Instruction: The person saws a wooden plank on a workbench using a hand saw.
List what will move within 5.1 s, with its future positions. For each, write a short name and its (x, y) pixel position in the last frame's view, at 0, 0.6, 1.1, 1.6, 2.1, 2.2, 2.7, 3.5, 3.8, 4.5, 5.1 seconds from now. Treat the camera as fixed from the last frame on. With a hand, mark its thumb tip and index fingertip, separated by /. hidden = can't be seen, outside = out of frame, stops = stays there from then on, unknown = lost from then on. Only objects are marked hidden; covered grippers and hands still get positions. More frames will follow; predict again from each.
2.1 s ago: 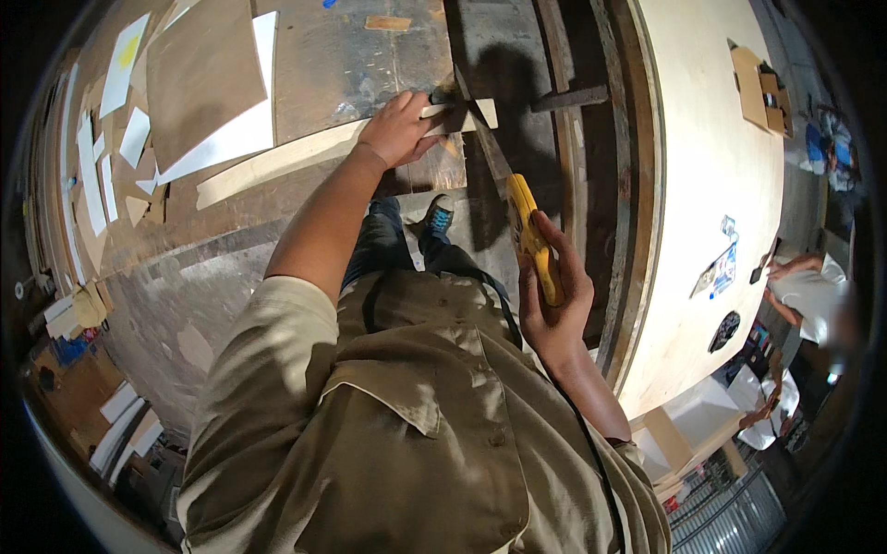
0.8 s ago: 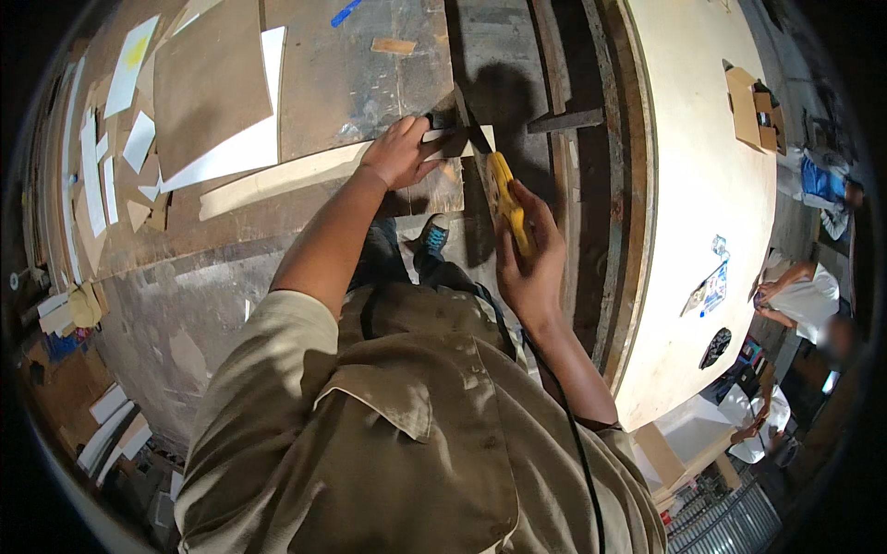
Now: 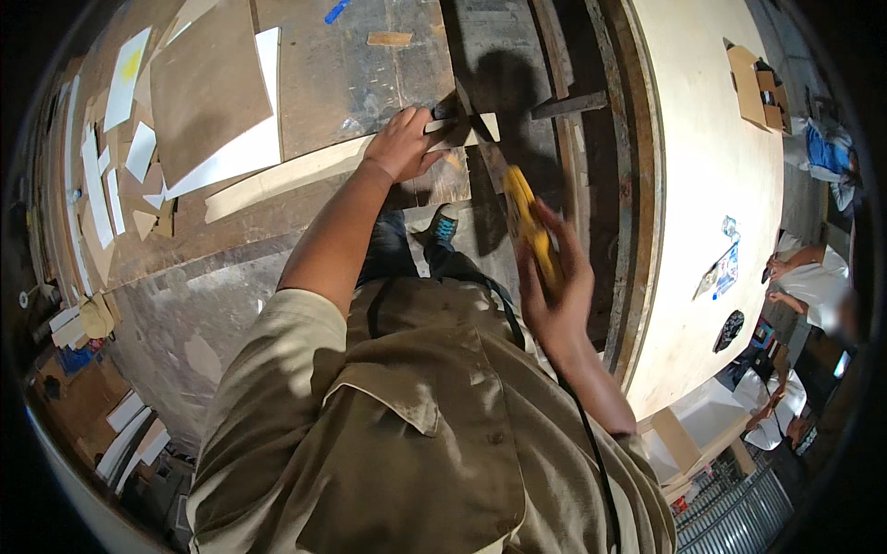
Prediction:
hand saw with yellow handle: (513, 186) (514, 156) (510, 159) (520, 188) (504, 146) (506, 151) (522, 186) (519, 189) (517, 175) (510, 150) (521, 184)
right hand: (528, 248)/(541, 207) (532, 229)/(543, 188) (532, 228)/(541, 187) (534, 247)/(545, 205) (524, 214)/(534, 172) (524, 212)/(535, 171) (540, 250)/(549, 205) (533, 253)/(544, 207) (530, 233)/(542, 189) (522, 196)/(532, 160) (535, 246)/(546, 203)

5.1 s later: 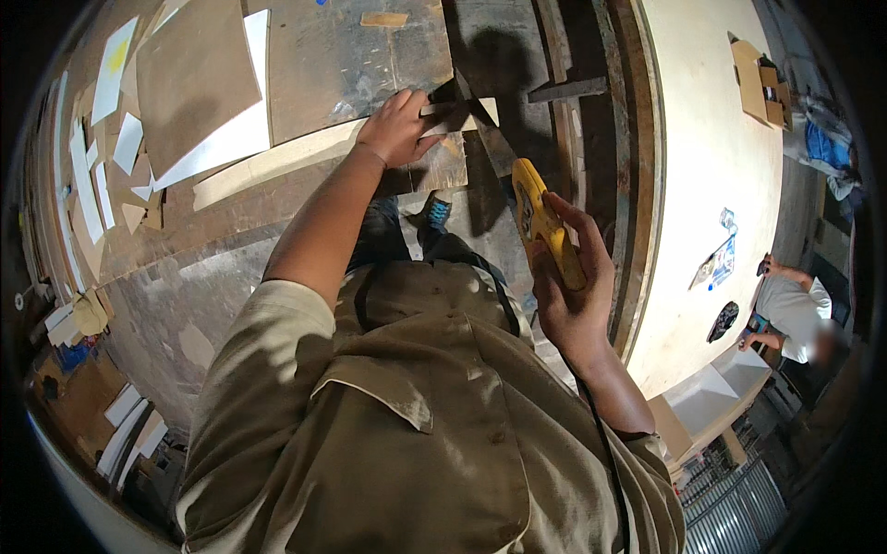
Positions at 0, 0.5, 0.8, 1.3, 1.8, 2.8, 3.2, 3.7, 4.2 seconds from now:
hand saw with yellow handle: (521, 175) (515, 137) (519, 164) (505, 140) (509, 179) (512, 145) (511, 156) (523, 201) (518, 202)
right hand: (535, 239)/(546, 195) (528, 209)/(539, 165) (530, 220)/(544, 182) (520, 208)/(535, 165) (515, 255)/(532, 210) (523, 222)/(538, 180) (516, 231)/(532, 188) (538, 283)/(550, 234) (533, 282)/(549, 237)

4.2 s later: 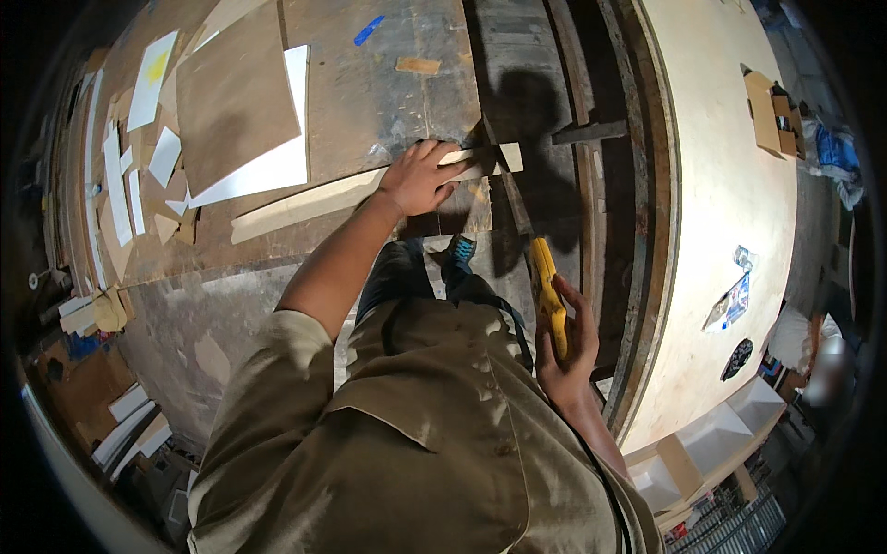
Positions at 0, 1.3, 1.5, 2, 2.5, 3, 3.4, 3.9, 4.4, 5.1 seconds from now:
hand saw with yellow handle: (535, 244) (533, 201) (535, 222) (539, 227) (529, 195) (546, 216) (540, 213) (534, 181) (529, 175) (540, 227)
left hand: (453, 187)/(466, 161) (458, 179)/(458, 165) (456, 178)/(461, 162) (458, 178)/(460, 167) (461, 182)/(454, 155) (464, 182)/(462, 158) (462, 182)/(455, 171) (463, 180)/(462, 165) (468, 182)/(475, 156) (456, 178)/(454, 145)
right hand: (547, 319)/(563, 277) (546, 260)/(556, 226) (550, 275)/(559, 237) (558, 287)/(568, 248) (540, 242)/(546, 204) (564, 273)/(568, 233) (559, 267)/(562, 225) (554, 233)/(558, 199) (552, 211)/(554, 183) (560, 277)/(565, 237)

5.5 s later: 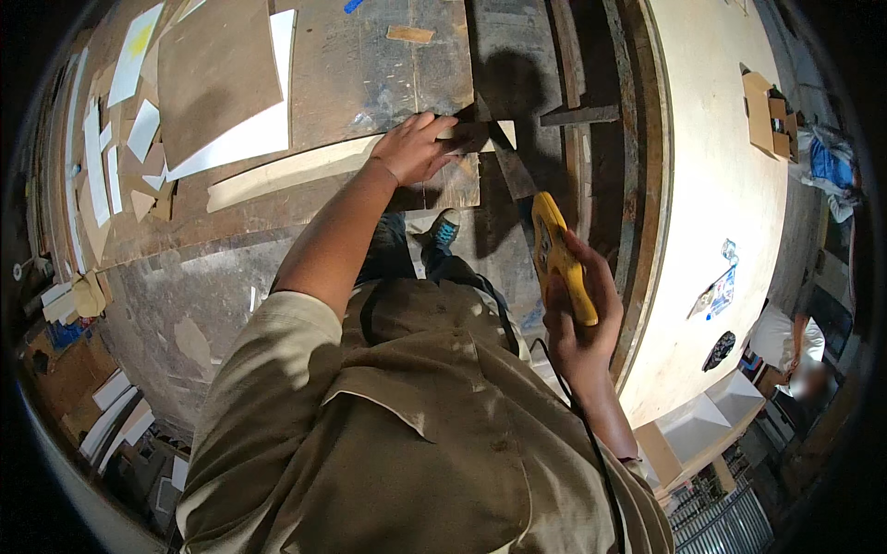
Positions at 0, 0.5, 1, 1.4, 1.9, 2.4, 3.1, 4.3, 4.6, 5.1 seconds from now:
hand saw with yellow handle: (541, 208) (534, 216) (543, 229) (538, 219) (538, 219) (529, 179) (547, 226) (529, 184) (528, 175) (527, 169)
right hand: (555, 270)/(566, 227) (541, 293)/(557, 248) (556, 297)/(565, 254) (550, 287)/(562, 244) (548, 287)/(560, 240) (539, 245)/(551, 202) (563, 290)/(571, 250) (544, 259)/(556, 210) (537, 255)/(550, 208) (534, 237)/(546, 194)

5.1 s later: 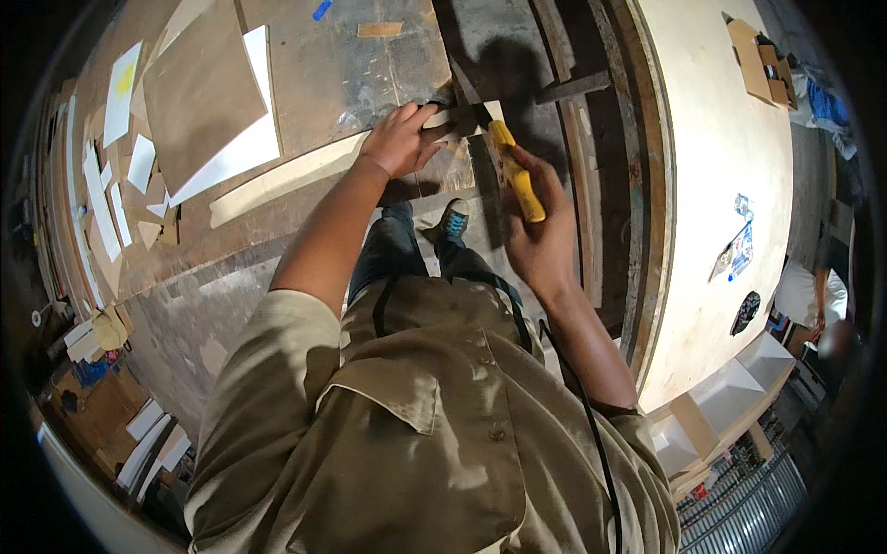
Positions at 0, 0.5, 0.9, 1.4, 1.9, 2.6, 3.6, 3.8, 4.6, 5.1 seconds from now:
hand saw with yellow handle: (500, 138) (511, 166) (503, 149) (517, 165) (522, 172) (501, 141) (500, 128) (512, 146) (495, 98) (500, 116)
left hand: (434, 146)/(434, 137) (428, 146)/(429, 134) (431, 143)/(436, 131) (428, 145)/(441, 128) (431, 146)/(435, 126) (438, 142)/(432, 110) (442, 123)/(442, 92) (439, 124)/(441, 98) stops
right hand: (521, 207)/(524, 160) (530, 255)/(537, 201) (525, 224)/(529, 174) (540, 234)/(545, 190) (548, 224)/(547, 179) (525, 197)/(528, 156) (512, 184)/(525, 149) (538, 216)/(544, 172) (530, 148)/(525, 114) (534, 172)/(531, 130)

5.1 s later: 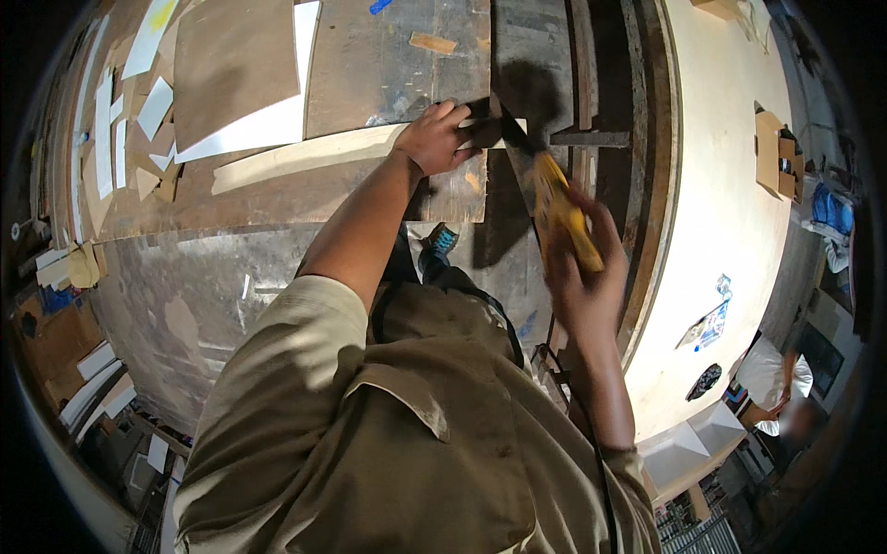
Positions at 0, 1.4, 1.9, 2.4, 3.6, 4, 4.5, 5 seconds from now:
hand saw with yellow handle: (545, 175) (547, 181) (552, 170) (546, 144) (553, 169) (553, 177) (555, 171) (542, 144)
right hand: (560, 237)/(568, 196) (567, 219)/(574, 190) (571, 202)/(575, 172) (557, 184)/(566, 158) (563, 191)/(571, 163) (578, 218)/(586, 187) (574, 209)/(582, 178) (558, 182)/(566, 153)

